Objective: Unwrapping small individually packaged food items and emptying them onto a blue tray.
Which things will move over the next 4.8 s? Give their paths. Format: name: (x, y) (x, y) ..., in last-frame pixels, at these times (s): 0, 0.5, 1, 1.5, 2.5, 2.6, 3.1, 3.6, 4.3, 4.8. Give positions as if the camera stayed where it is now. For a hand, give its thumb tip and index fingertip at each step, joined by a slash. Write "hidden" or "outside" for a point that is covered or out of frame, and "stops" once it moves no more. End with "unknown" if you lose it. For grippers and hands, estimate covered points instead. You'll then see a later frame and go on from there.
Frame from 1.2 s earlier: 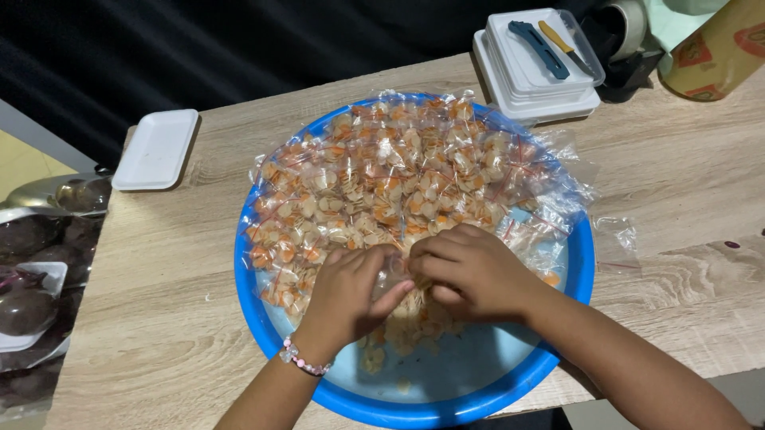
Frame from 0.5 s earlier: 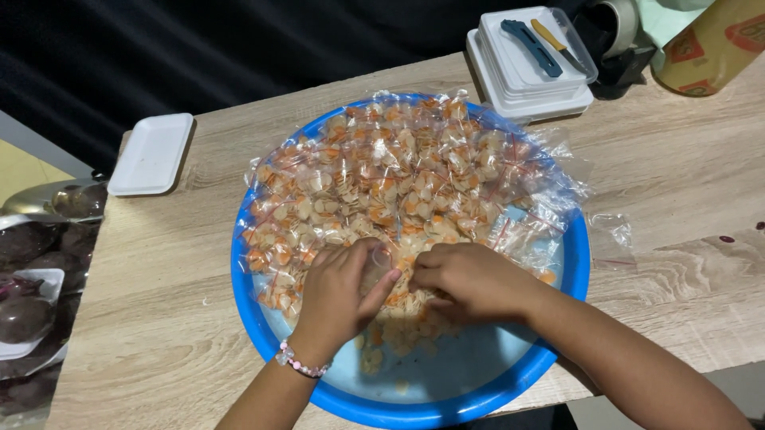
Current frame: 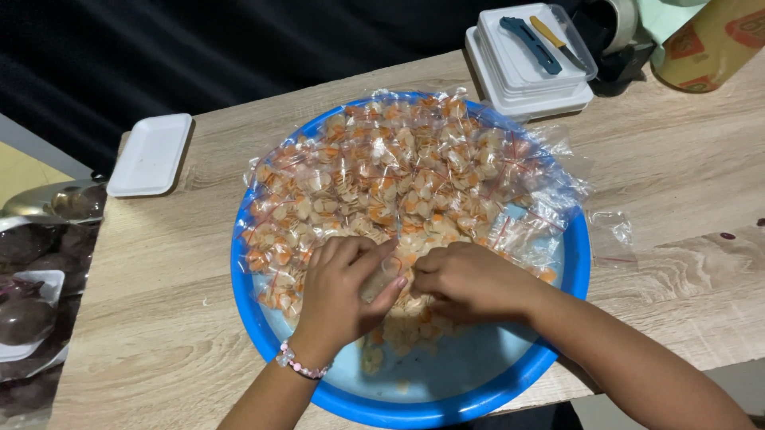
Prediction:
small clear plastic bag: (381, 277) (381, 268) (375, 266) (389, 297) (396, 302) (394, 301) (393, 300) (390, 297) (379, 273) (377, 271)
handful of small beige and orange crackers: hidden hidden (422, 269) (432, 283) hidden hidden hidden hidden hidden hidden
left hand: (401, 283)/(394, 251) (400, 283)/(388, 235) (393, 275)/(380, 237) (418, 304)/(418, 270) (425, 318)/(421, 281) (425, 316)/(421, 279) (426, 315)/(418, 280) (421, 311)/(415, 276) (400, 282)/(393, 247) (397, 278)/(389, 246)
right hand: (432, 309)/(424, 294) (423, 297)/(423, 289) (419, 275)/(413, 265) (416, 297)/(405, 281) (416, 296)/(411, 289) (417, 300)/(412, 290) (413, 301)/(400, 286) (414, 296)/(397, 278) (418, 282)/(418, 278) (434, 304)/(430, 295)

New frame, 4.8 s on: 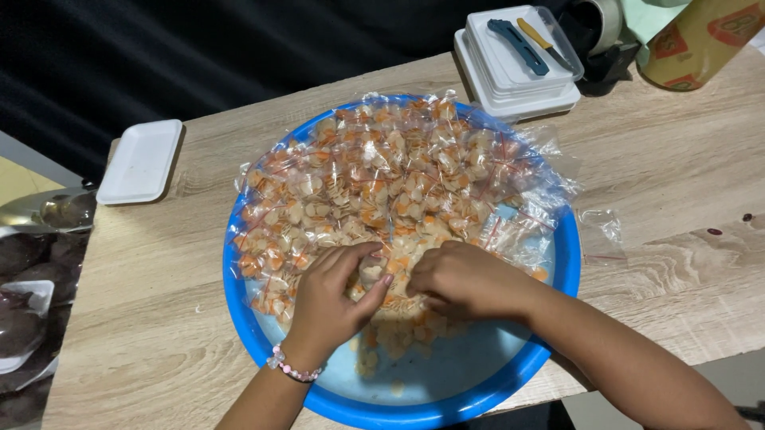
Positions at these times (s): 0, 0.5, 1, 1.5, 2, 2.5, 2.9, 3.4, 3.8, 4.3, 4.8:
small clear plastic bag: (369, 274) (370, 272) (382, 295) (382, 285) (379, 282) (375, 277) (383, 295) (385, 296) (388, 297) (386, 292) (380, 282)
left hand: (389, 280)/(381, 248) (388, 279)/(381, 248) (410, 303)/(405, 268) (403, 294)/(395, 260) (397, 289)/(392, 258) (394, 280)/(383, 255) (410, 303)/(404, 270) (413, 304)/(404, 272) (416, 310)/(410, 274) (413, 305)/(405, 270) (401, 293)/(389, 260)
right hand: (427, 305)/(423, 297) (412, 270)/(410, 268) (410, 298)/(397, 288) (433, 272)/(417, 278) (427, 306)/(422, 299) (407, 278)/(395, 268) (408, 290)/(392, 277) (406, 295)/(391, 279) (410, 294)/(402, 289) (409, 290)/(402, 287) (417, 292)/(399, 290)

